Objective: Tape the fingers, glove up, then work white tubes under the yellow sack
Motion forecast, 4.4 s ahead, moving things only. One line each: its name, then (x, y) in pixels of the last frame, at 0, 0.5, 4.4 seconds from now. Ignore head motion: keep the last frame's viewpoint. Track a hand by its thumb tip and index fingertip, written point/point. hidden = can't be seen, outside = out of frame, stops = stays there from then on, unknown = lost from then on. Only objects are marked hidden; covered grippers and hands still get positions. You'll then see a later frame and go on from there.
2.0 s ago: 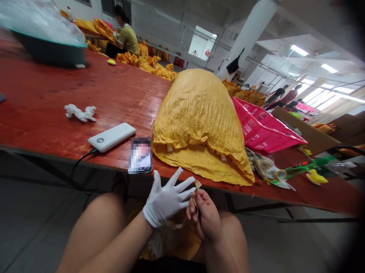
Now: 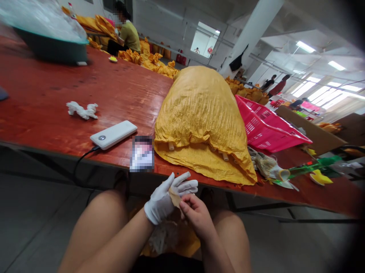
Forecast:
beige tape strip: (175, 198) (186, 201) (178, 214)
right hand: (180, 202)/(181, 207) (201, 209)/(203, 213) (174, 256)/(157, 262)

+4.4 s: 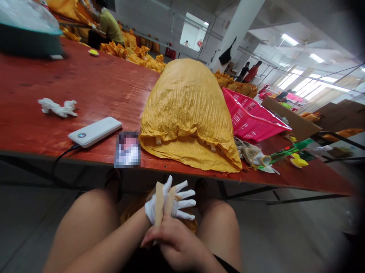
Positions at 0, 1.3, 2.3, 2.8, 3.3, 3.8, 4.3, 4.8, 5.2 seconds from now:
beige tape strip: (163, 203) (169, 191) (180, 199) (181, 200) (182, 198) (172, 199) (173, 205) (174, 202) (177, 200)
right hand: (159, 241)/(141, 248) (180, 212)/(178, 201) (178, 202)/(170, 204) (185, 198)/(179, 199) (181, 199)/(179, 208) (174, 213)/(174, 225) (173, 222)/(176, 238) (178, 200)/(176, 197) (184, 199)/(182, 200)

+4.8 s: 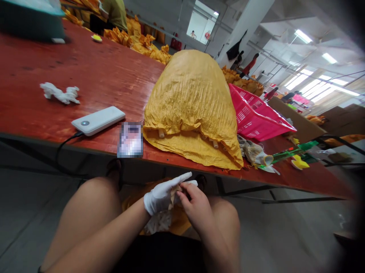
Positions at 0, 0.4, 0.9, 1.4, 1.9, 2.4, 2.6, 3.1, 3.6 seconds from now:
beige tape strip: (175, 194) (178, 193) (178, 186) (180, 186) (178, 188) (186, 186) (190, 184) (183, 180) (181, 178)
left hand: (181, 181)/(192, 176) (180, 181)/(191, 173) (184, 180)/(192, 172) (183, 181)/(192, 173) (178, 173)/(189, 168) (179, 176)/(192, 177) (188, 204)/(199, 180) (173, 171)/(189, 168) (169, 163)/(185, 165)
right hand: (180, 193)/(177, 190) (186, 191)/(184, 193) (182, 188)/(182, 187) (182, 187)/(181, 189) (184, 186)/(184, 183) (190, 184)/(190, 188) (197, 177)/(198, 179) (199, 190)/(197, 189) (187, 199)/(181, 189)

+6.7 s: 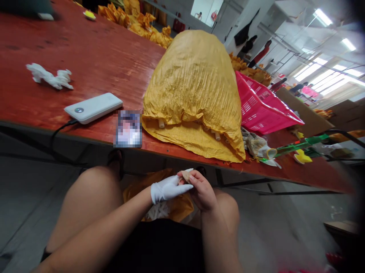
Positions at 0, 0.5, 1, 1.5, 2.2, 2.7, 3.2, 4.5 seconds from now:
beige tape strip: (185, 176) (185, 175) (181, 175) (181, 174) (175, 175) (175, 173) (181, 174) (186, 174)
right hand: (189, 175)/(183, 177) (188, 175)/(187, 180) (182, 177)/(179, 181) (179, 176)/(172, 172) (174, 177)/(169, 181) (173, 179)/(171, 179) (181, 179)/(177, 180) (187, 176)/(183, 177)

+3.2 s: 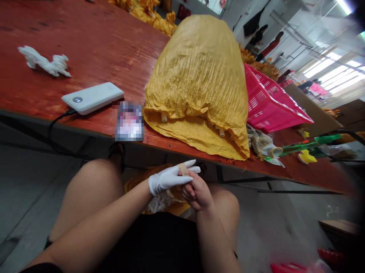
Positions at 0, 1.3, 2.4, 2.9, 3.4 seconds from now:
beige tape strip: (183, 170) (189, 171) (178, 162) (177, 161) (175, 163)
left hand: (192, 181)/(197, 162) (185, 168)/(190, 181) (175, 155)/(190, 154) (174, 151)/(190, 152) (173, 150)/(189, 153)
right hand: (183, 175)/(180, 176) (190, 173)/(186, 173) (178, 165)/(173, 171) (180, 163)/(177, 166) (172, 169)/(169, 171)

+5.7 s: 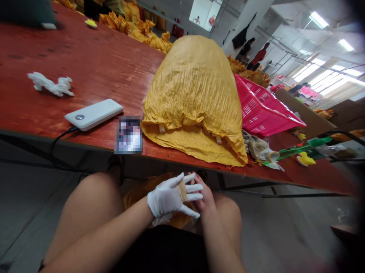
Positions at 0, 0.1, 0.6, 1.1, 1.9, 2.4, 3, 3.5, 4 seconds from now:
beige tape strip: (182, 191) (184, 195) (195, 193) (178, 187) (175, 200) (183, 199) (179, 194) (180, 186) (182, 191)
left hand: (183, 174)/(197, 176) (186, 178)/(199, 182) (194, 193)/(205, 203) (182, 174)/(193, 176) (178, 170)/(181, 157) (170, 161)/(182, 157) (174, 165)/(189, 163) (180, 170)/(196, 176) (181, 172)/(198, 181)
right hand: (194, 175)/(190, 175) (196, 173)/(195, 171) (203, 169)/(204, 166) (182, 202)/(179, 193) (184, 243)/(168, 236) (197, 249)/(185, 248) (197, 245)/(187, 249) (178, 218)/(168, 211) (195, 184)/(184, 187)

